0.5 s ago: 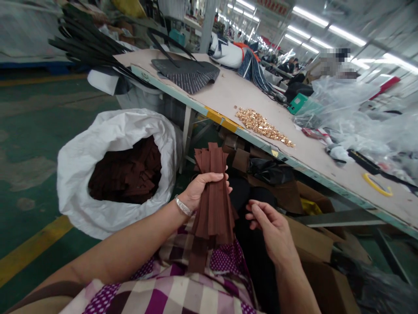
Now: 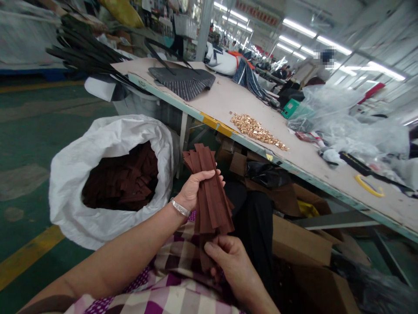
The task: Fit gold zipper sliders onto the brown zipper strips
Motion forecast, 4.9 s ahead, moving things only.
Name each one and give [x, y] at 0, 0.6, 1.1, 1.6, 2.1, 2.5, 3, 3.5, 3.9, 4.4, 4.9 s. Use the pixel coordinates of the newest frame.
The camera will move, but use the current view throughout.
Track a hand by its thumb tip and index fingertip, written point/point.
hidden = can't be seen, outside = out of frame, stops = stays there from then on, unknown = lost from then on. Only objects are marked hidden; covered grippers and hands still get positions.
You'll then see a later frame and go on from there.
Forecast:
bundle of brown zipper strips: [209, 196] [208, 205] [210, 220] [220, 226] [224, 225] [225, 224] [230, 222] [225, 230] [224, 224] [226, 212] [222, 214]
brown zipper strip: [206, 235] [224, 209] hidden hidden hidden hidden hidden hidden hidden hidden hidden
left hand: [214, 173]/[217, 170] [212, 180]/[220, 184] [221, 202]/[229, 194] [228, 218]/[242, 216] [230, 222]/[244, 219] [232, 220]/[246, 219] [235, 223]/[255, 212] [229, 220]/[242, 220] [232, 216]/[244, 211] [240, 192]/[246, 181] [236, 204]/[238, 192]
right hand: [205, 243]/[209, 262] [225, 233]/[229, 249] [244, 195]/[239, 198] [243, 164]/[226, 163] [237, 172]/[220, 167] [240, 176]/[218, 171] [241, 164]/[219, 154] [222, 198]/[209, 182] [261, 191]/[240, 168] [221, 220]/[212, 217] [212, 220]/[209, 215]

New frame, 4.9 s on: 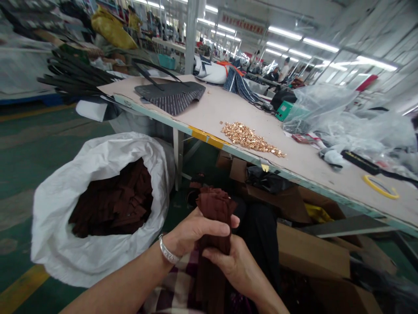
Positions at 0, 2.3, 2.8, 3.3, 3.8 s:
bundle of brown zipper strips: [214, 242] hidden [201, 192] [214, 205] [224, 206]
right hand: [203, 249]/[201, 242] [260, 240]/[256, 240] [227, 214]/[223, 217] [213, 220]/[219, 199] [222, 223]/[218, 206]

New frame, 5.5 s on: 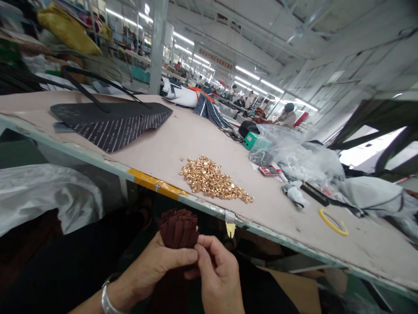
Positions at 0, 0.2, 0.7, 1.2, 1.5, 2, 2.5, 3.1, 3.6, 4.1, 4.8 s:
bundle of brown zipper strips: [178, 257] [177, 256] [184, 234] [187, 252] [189, 266] [196, 265] [202, 267] [204, 268] [208, 273] [213, 271] [209, 267]
gold zipper slider: hidden hidden hidden [231, 212] [239, 244] [227, 233] [229, 226] [230, 233] stops
left hand: [200, 255]/[197, 237] [200, 250]/[197, 233] [200, 241]/[197, 224] unknown
right hand: [196, 246]/[187, 249] [219, 236]/[214, 229] [210, 194]/[210, 197] [234, 211]/[232, 214] [242, 249]/[240, 238] [231, 237]/[230, 222] [230, 231]/[229, 228] [234, 239]/[230, 237] [232, 248]/[234, 247] [238, 252]/[240, 265] [236, 251]/[236, 260]

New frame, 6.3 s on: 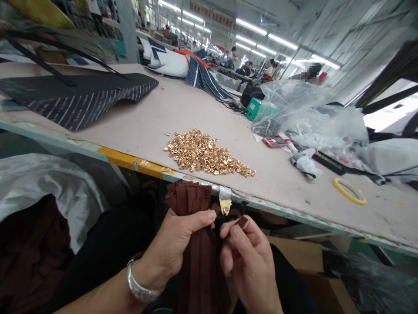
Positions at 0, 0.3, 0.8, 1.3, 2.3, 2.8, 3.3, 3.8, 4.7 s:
bundle of brown zipper strips: [197, 242] [199, 238] [200, 236] [201, 235] [200, 240] [195, 239] [195, 206] [194, 228] [189, 248]
brown zipper strip: [221, 257] [217, 253] [217, 250] [219, 249] [224, 226] [273, 186] [250, 180] [248, 189] [241, 216]
gold zipper slider: hidden hidden hidden hidden hidden hidden [241, 176] [236, 183] [222, 202]
left hand: [219, 214]/[210, 216] [223, 213]/[213, 211] [227, 212]/[220, 207] [228, 209]/[226, 217] [221, 219]/[219, 204] [219, 231]/[214, 234] [204, 198]/[200, 197] [215, 225]/[209, 229] [213, 236]/[209, 235]
right hand: [232, 226]/[229, 234] [234, 220]/[238, 235] [230, 218]/[236, 232] [229, 211]/[233, 224] [219, 191]/[221, 203] [251, 179]/[256, 189] [246, 176]/[246, 182] unknown

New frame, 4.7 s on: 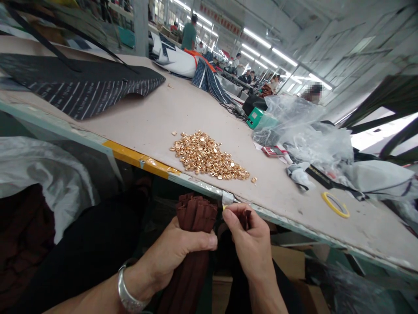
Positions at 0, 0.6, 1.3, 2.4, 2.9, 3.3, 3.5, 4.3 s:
bundle of brown zipper strips: [193, 251] [199, 254] [203, 253] [209, 236] [209, 236] [209, 245] [207, 244] [204, 238]
brown zipper strip: [244, 222] [245, 257] [245, 253] [239, 256] [237, 264] [235, 267] [233, 265] [235, 269]
brown zipper strip: hidden [216, 262] [222, 267] [224, 254] [224, 255] [223, 259] [223, 258] [218, 257]
left hand: [217, 241]/[213, 239] [226, 245]/[220, 233] [226, 232]/[220, 233] [232, 222]/[232, 229] [232, 220]/[232, 223] [233, 227]/[230, 216] [236, 225]/[232, 219] [227, 227]/[228, 227]
right hand: [226, 212]/[226, 214] [225, 236]/[226, 242] [227, 236]/[227, 238] [232, 221]/[234, 230] [231, 219]/[234, 228] stops

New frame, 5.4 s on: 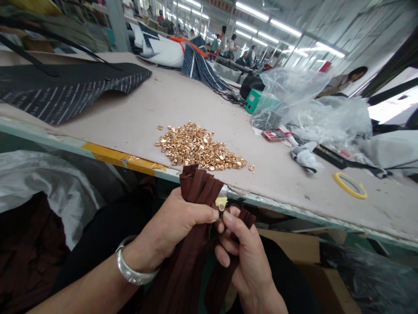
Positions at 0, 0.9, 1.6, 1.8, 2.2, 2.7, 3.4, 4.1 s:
bundle of brown zipper strips: [191, 234] [193, 240] [192, 223] [190, 247] [188, 242] [192, 237] [195, 234] [196, 233]
brown zipper strip: [226, 266] [226, 263] [241, 237] [242, 235] [233, 254] [230, 261] stops
brown zipper strip: [207, 253] [208, 256] [216, 240] [215, 258] [212, 253] [212, 251] stops
left hand: [221, 219]/[221, 217] [222, 221]/[218, 220] [221, 225]/[219, 215] [219, 224]/[219, 211] [215, 216]/[204, 228] [218, 213]/[214, 209] [221, 211]/[216, 215] [221, 208]/[218, 209]
right hand: [225, 212]/[228, 224] [223, 212]/[223, 219] [217, 221]/[213, 228] [217, 218]/[214, 222] [217, 224]/[222, 237] [226, 218]/[232, 230] stops

